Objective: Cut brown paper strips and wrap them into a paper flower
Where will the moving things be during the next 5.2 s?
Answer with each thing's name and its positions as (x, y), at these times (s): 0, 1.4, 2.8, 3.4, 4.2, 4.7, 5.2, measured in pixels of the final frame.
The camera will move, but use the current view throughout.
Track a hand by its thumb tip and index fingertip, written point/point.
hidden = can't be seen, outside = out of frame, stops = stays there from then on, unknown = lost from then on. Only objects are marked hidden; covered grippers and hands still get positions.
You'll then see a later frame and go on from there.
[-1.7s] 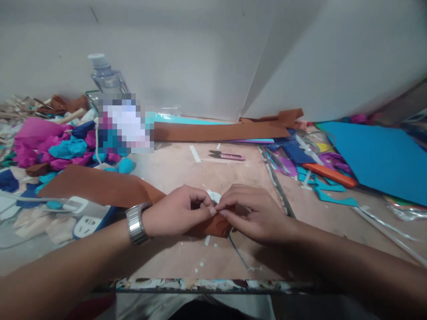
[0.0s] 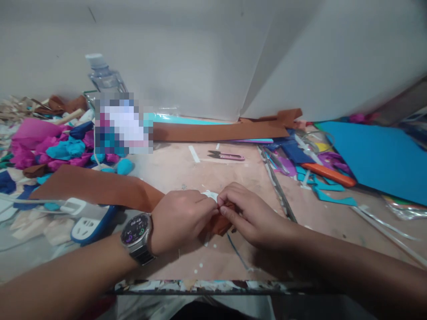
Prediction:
long brown paper strip: (136, 194) (133, 191) (144, 192) (144, 191) stops
left hand: (216, 209)/(212, 212) (215, 206)/(212, 210) (218, 201)/(214, 207) (218, 207)/(216, 214) (220, 214)/(215, 218) (219, 214)/(215, 219) (220, 215)/(214, 224)
right hand: (223, 208)/(221, 212) (216, 206)/(218, 207) (237, 188)/(225, 198) (229, 197)/(224, 204) (221, 216)/(220, 215) (224, 213)/(222, 216) (222, 216)/(221, 215)

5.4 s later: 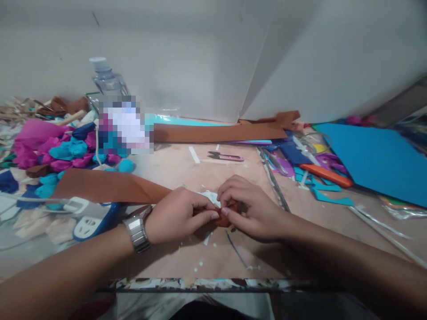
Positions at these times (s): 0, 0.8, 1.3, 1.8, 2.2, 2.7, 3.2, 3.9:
long brown paper strip: (147, 190) (142, 197) (141, 199) (141, 201) (140, 200) (141, 197) (136, 192) (142, 198)
left hand: (220, 214)/(213, 225) (216, 214)/(203, 225) (208, 215)/(214, 224) (218, 215)/(208, 227) (214, 217)/(204, 226) (205, 213)/(201, 221) (199, 197)/(197, 205) (209, 221)/(206, 230)

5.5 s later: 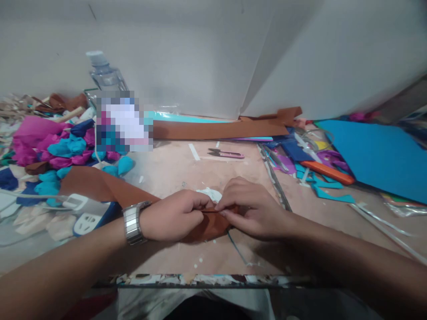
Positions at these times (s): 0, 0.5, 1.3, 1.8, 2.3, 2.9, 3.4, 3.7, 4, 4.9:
left hand: (197, 216)/(208, 224) (207, 216)/(204, 221) (219, 210)/(206, 220) (218, 208)/(211, 216) (215, 208)/(209, 211) (216, 209)/(213, 210) (214, 210)/(209, 211) (213, 211)/(207, 212) (215, 212)/(212, 214) (217, 212)/(211, 220)

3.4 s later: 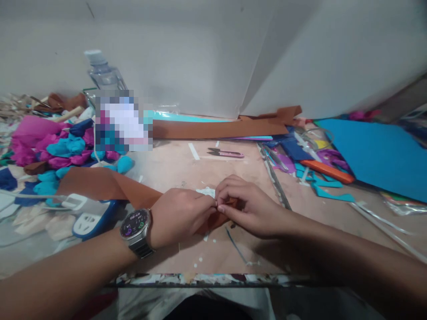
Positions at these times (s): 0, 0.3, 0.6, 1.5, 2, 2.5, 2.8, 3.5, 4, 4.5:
left hand: (214, 209)/(209, 211) (212, 210)/(207, 212) (215, 212)/(211, 214) (216, 211)/(211, 220) (216, 210)/(213, 220) (202, 215)/(211, 222) (201, 216)/(208, 220) (207, 221)/(209, 219) (220, 211)/(210, 217) (218, 209)/(211, 215)
right hand: (221, 206)/(222, 210) (222, 204)/(215, 205) (221, 208)/(218, 213) (223, 209)/(219, 210) (223, 207)/(220, 210) (224, 204)/(216, 205) (224, 205)/(211, 208) (224, 206)/(211, 211) (222, 205)/(215, 205) (222, 207)/(217, 209)

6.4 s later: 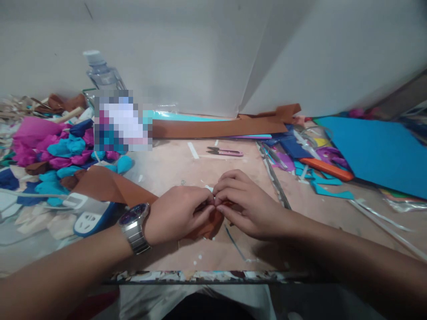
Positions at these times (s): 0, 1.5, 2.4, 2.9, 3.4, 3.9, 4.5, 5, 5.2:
left hand: (214, 207)/(210, 211) (224, 227)/(213, 232) (213, 191)/(206, 200) (213, 195)/(207, 203) (217, 199)/(211, 207) (217, 199)/(212, 205) (220, 203)/(213, 204) stops
right hand: (221, 206)/(216, 209) (222, 223)/(225, 225) (231, 176)/(224, 171) (231, 179)/(224, 180) (220, 191)/(219, 194) (221, 198)/(219, 200) (224, 200)/(222, 201) (222, 205)/(223, 205) (222, 207)/(225, 206)

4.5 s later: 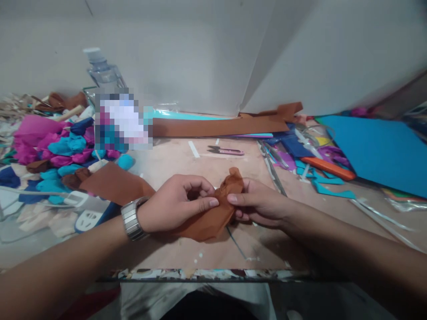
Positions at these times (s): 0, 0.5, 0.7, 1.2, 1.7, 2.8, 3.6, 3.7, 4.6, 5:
left hand: (221, 201)/(214, 203) (222, 203)/(214, 205) (223, 203)/(214, 204) (224, 202)/(213, 206) (222, 198)/(216, 205) (222, 201)/(212, 208) (222, 201)/(213, 209) (222, 201)/(213, 209) (225, 207)/(216, 215) (224, 234)/(214, 238)
right hand: (225, 199)/(223, 200) (223, 204)/(224, 203) (223, 205)/(225, 204) (223, 208)/(222, 203) (221, 205)/(228, 204) (226, 185)/(222, 189) (232, 176)/(228, 188) (232, 178)/(228, 190) (229, 192)/(224, 170) (230, 227)/(231, 227)

